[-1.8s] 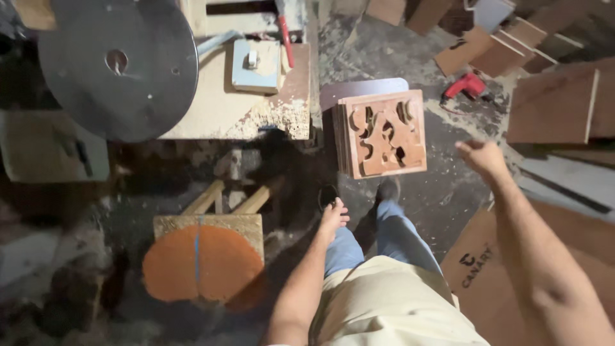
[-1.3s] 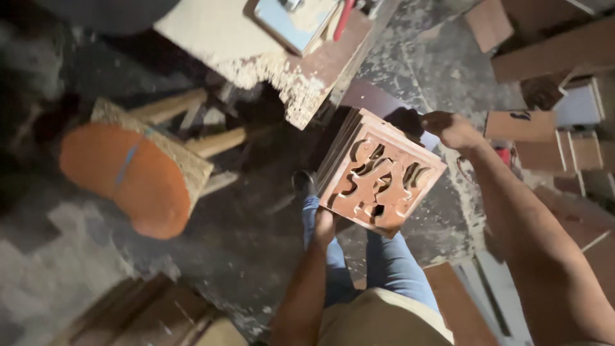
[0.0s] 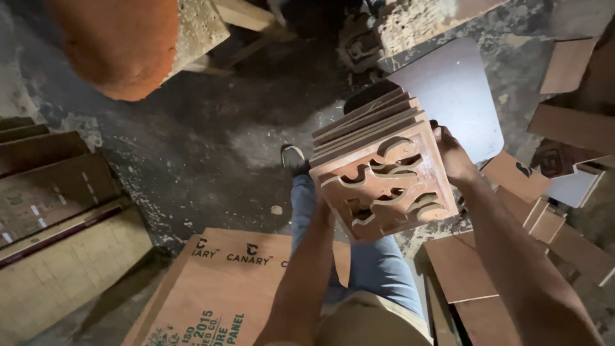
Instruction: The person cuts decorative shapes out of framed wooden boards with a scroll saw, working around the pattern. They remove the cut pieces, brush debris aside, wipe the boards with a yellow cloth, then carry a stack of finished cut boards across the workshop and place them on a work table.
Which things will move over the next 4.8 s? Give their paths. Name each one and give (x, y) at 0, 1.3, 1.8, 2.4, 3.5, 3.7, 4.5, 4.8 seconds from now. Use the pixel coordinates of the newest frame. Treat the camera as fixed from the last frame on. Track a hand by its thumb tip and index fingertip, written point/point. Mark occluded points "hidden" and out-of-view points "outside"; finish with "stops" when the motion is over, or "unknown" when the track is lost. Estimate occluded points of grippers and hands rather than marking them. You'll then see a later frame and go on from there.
stack of cut wooden boards: (384, 173) (261, 162) (34, 127) outside outside outside outside outside
left hand: (347, 154)/(353, 146) (187, 158)/(214, 138) (6, 163)/(41, 131) outside outside outside outside outside
right hand: (428, 117)/(419, 123) (272, 144)/(276, 118) (61, 107)/(73, 85) outside outside outside outside outside

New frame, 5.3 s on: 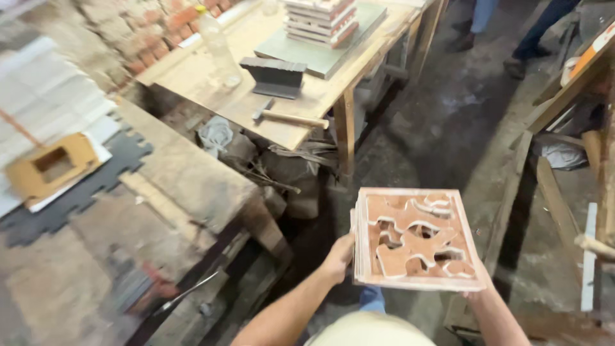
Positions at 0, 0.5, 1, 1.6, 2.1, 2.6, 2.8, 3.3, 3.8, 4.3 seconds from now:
stack of cut wooden boards: (415, 238) (422, 96) outside outside outside outside outside outside outside hidden
left hand: (359, 229)/(372, 232) (364, 125)/(376, 132) (305, 22)/(318, 42) (266, 8)/(283, 23) (268, 14)/(281, 33) (263, 29)/(271, 43) (267, 61)/(271, 71) (338, 90)/(340, 95) (386, 93)/(386, 98) (496, 64)/(497, 64)
right hand: (451, 240)/(437, 238) (442, 105)/(432, 109) outside outside outside outside outside/(332, 4) (372, 69)/(371, 77) (415, 126)/(415, 129) (473, 123)/(472, 128)

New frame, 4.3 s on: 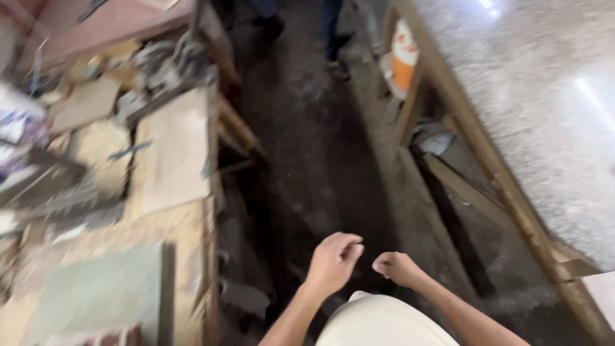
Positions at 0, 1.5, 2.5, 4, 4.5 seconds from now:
left hand: (359, 249)/(359, 243) (433, 122)/(433, 123) outside outside (609, 176)/(614, 168)
right hand: (373, 264)/(375, 264) outside outside outside outside

